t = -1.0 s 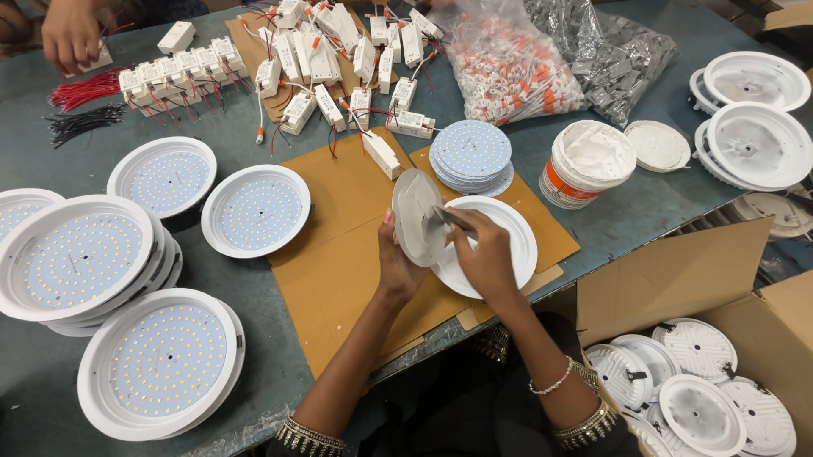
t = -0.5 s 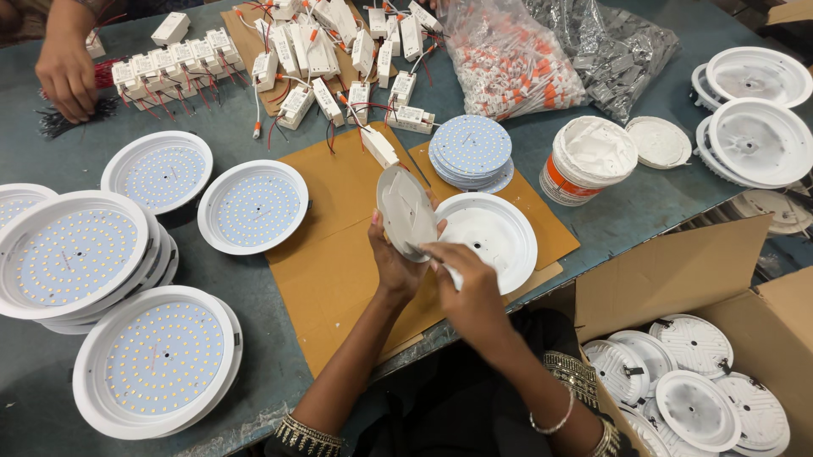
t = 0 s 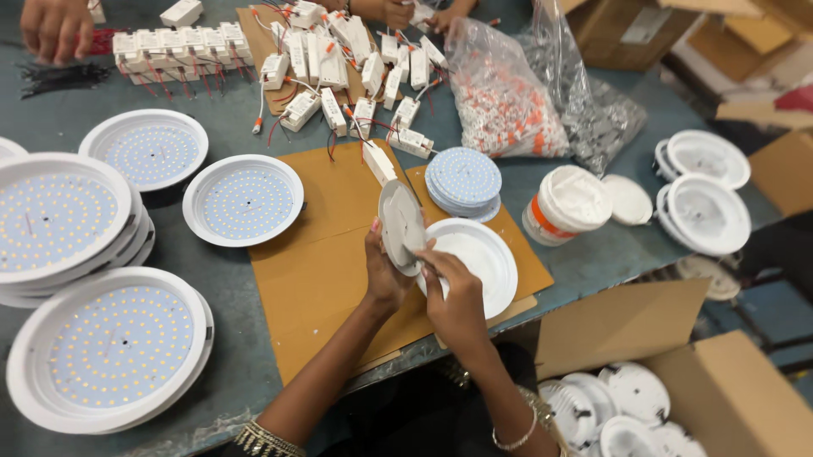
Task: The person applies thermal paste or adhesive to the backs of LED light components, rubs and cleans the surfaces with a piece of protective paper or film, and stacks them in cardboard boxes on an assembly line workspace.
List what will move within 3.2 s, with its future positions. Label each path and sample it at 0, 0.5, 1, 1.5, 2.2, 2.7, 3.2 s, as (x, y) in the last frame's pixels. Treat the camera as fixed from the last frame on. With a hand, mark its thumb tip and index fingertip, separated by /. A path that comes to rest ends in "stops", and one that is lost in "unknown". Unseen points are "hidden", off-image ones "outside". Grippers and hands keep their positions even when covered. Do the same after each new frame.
round LED board with paste-coated back: (401, 227) (412, 222) (403, 218) (396, 217) (393, 213) (389, 214) (406, 214)
small grey scraper card: (419, 256) (452, 201) (427, 240) (429, 243) (410, 254) (427, 265) (545, 244)
left hand: (370, 226)/(410, 209) (378, 218)/(418, 200) (367, 213)/(407, 198) (368, 213)/(402, 193) (365, 215)/(398, 196) (339, 205)/(397, 186) (355, 202)/(420, 182)
right hand: (427, 270)/(420, 250) (444, 204)/(444, 189) (432, 248)/(424, 229) (420, 247)/(426, 242) (409, 259)/(400, 238) (440, 273)/(431, 252) (551, 244)/(549, 240)

